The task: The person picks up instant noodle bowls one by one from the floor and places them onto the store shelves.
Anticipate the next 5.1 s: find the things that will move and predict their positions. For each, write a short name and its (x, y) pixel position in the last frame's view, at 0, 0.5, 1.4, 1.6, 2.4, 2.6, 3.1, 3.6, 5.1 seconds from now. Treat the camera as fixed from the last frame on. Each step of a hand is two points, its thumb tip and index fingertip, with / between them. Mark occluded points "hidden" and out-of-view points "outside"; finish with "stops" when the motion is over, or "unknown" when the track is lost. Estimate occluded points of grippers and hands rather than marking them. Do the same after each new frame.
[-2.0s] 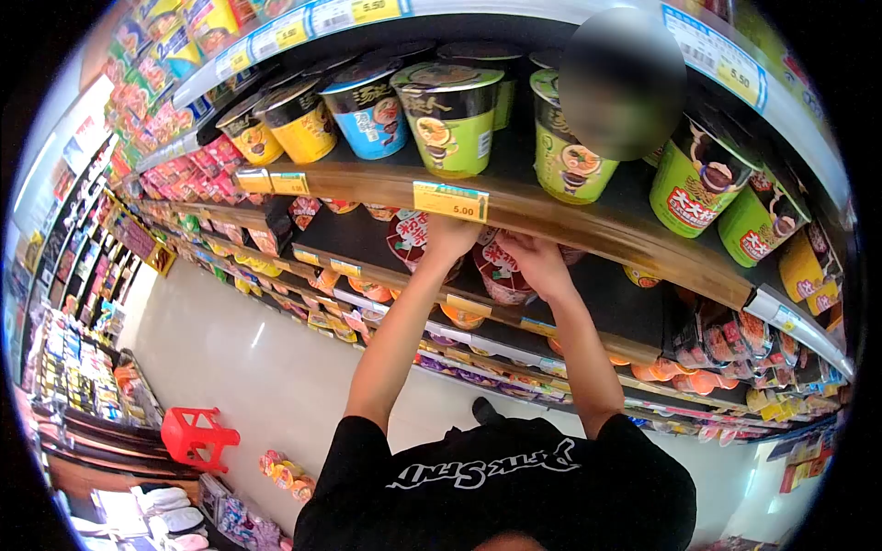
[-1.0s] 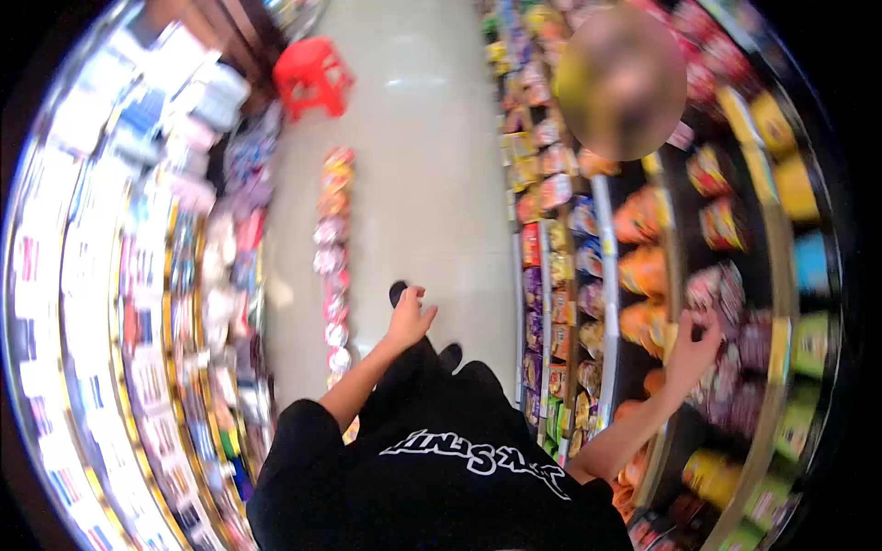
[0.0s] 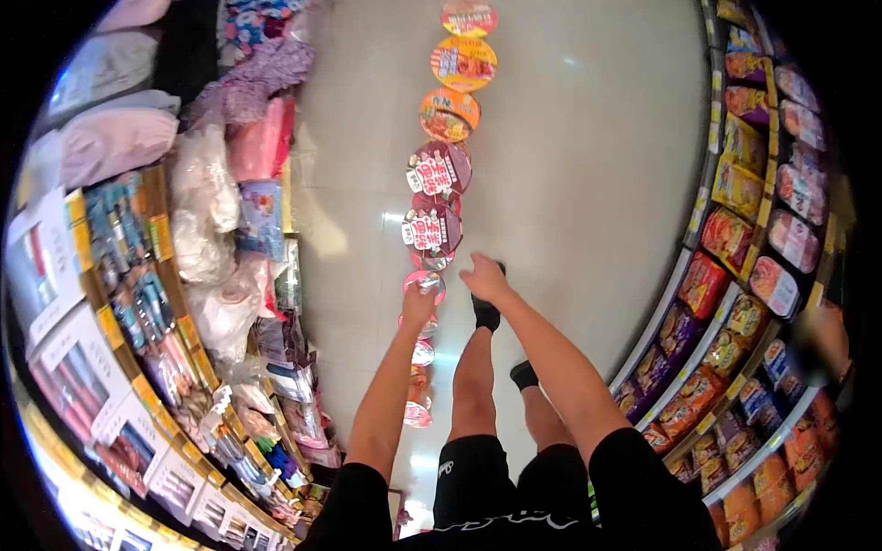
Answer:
maroon instant noodle bowl: (431, 229) (443, 273) outside outside hidden outside stops
maroon instant noodle bowl: (438, 169) (438, 169) (438, 169) (438, 169) (438, 169) (438, 169) (438, 169) (438, 169) (613, 426)
left hand: (436, 287)/(420, 281) (430, 286)/(414, 271) outside outside unknown
right hand: (462, 273)/(473, 256) (471, 275)/(476, 261) outside outside unknown

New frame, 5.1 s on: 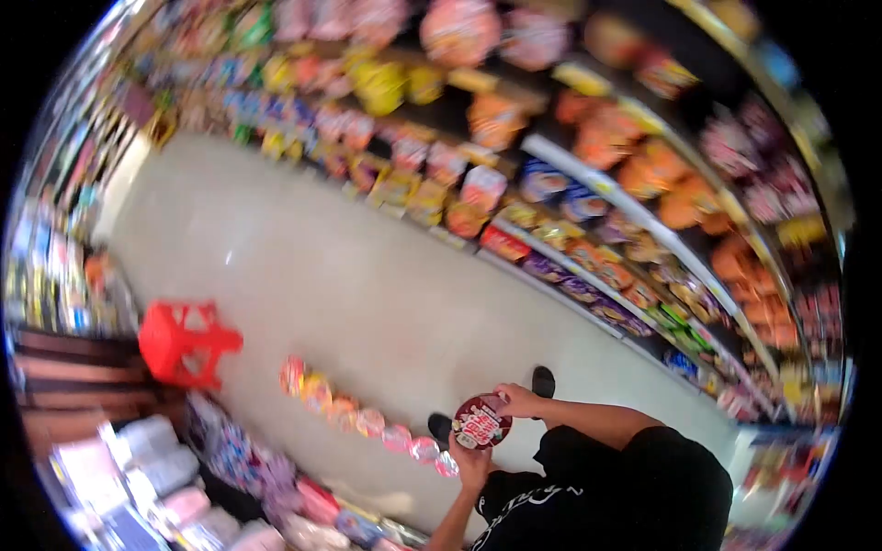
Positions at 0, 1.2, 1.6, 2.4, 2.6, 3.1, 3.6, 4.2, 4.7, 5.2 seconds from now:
maroon instant noodle bowl: (481, 422) (778, 141) (756, 133) stops
orange instant noodle bowl: (542, 505) (542, 505) (542, 505) (542, 505) (542, 505) (542, 505) (542, 505) (540, 512) (536, 522) (600, 469)
left hand: (489, 448)/(456, 431) (779, 165)/(764, 106) (757, 132)/(731, 99) (750, 190)/(724, 159) (636, 313)/(607, 314) (564, 505)/(568, 505) (561, 514)/(567, 513) (541, 520)/(539, 521) (538, 530)/(527, 529) (595, 489)/(582, 488)
right hand: (498, 415)/(494, 395) (785, 185)/(790, 167) (773, 176)/(781, 165) (773, 210)/(779, 198) (765, 215)/(769, 206) (640, 431)/(622, 417) (548, 499)/(542, 490) (541, 509)/(533, 503) (539, 516)/(530, 509) (613, 458)/(607, 449)

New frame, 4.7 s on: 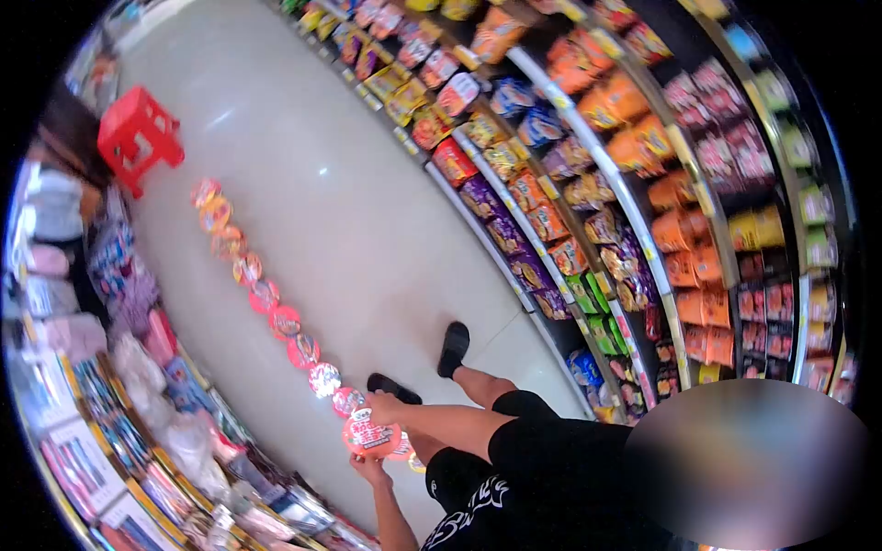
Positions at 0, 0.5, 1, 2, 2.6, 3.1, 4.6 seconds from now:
orange instant noodle bowl: (371, 435) (469, 377) (636, 334) (718, 386) (715, 414) (714, 413) (707, 373)
left hand: (371, 452)/(357, 448) (458, 402)/(442, 392) (630, 337)/(625, 323) (718, 389)/(719, 376) (717, 424)/(720, 406) (718, 420)/(721, 400) (716, 387)/(712, 368)
right hand: (375, 419)/(368, 406) (492, 367)/(487, 358) (655, 339)/(654, 332) (724, 400)/(726, 387) (718, 428)/(721, 414) (712, 429)/(712, 424) (712, 384)/(711, 380)

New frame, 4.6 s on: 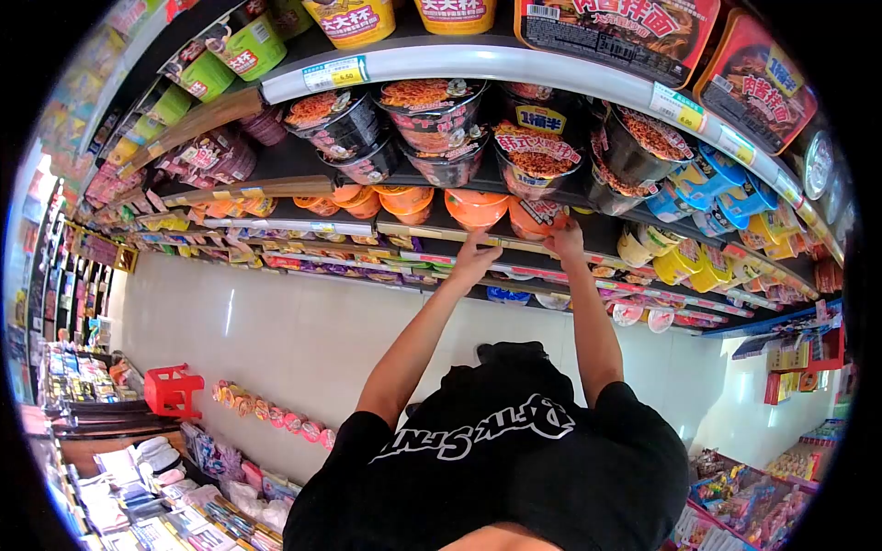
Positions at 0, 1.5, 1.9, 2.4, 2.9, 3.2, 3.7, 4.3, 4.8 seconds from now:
orange instant noodle bowl: hidden (398, 455) (398, 455) (398, 455) (398, 455) (397, 455) (397, 452) (428, 415) (533, 321)
left hand: (500, 249)/(485, 229) (435, 438)/(438, 441) (383, 417)/(388, 416) (456, 480)/(461, 481) (422, 470)/(421, 474) (399, 462)/(394, 464) (391, 465)/(386, 466) (409, 431)/(403, 420) (506, 336)/(503, 311)
right hand: (549, 225)/(556, 216) (500, 349)/(504, 346) (443, 351)/(445, 340) (425, 396)/(427, 389) (409, 445)/(410, 440) (394, 448)/(394, 440) (397, 445)/(398, 441) (436, 412)/(446, 399) (545, 332)/(552, 316)

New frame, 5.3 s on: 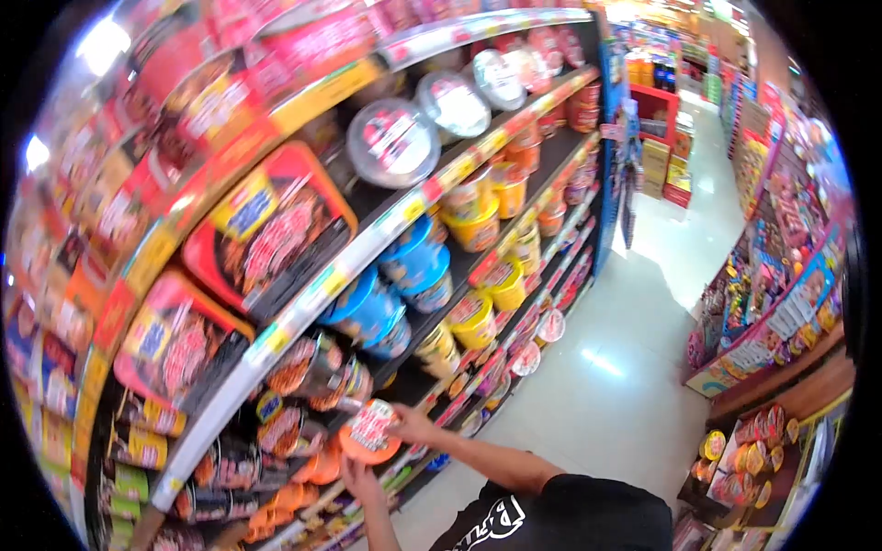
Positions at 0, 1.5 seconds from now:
left hand: (359, 459)/(347, 449) (384, 484)/(387, 481)
right hand: (383, 431)/(381, 412) (398, 464)/(406, 452)

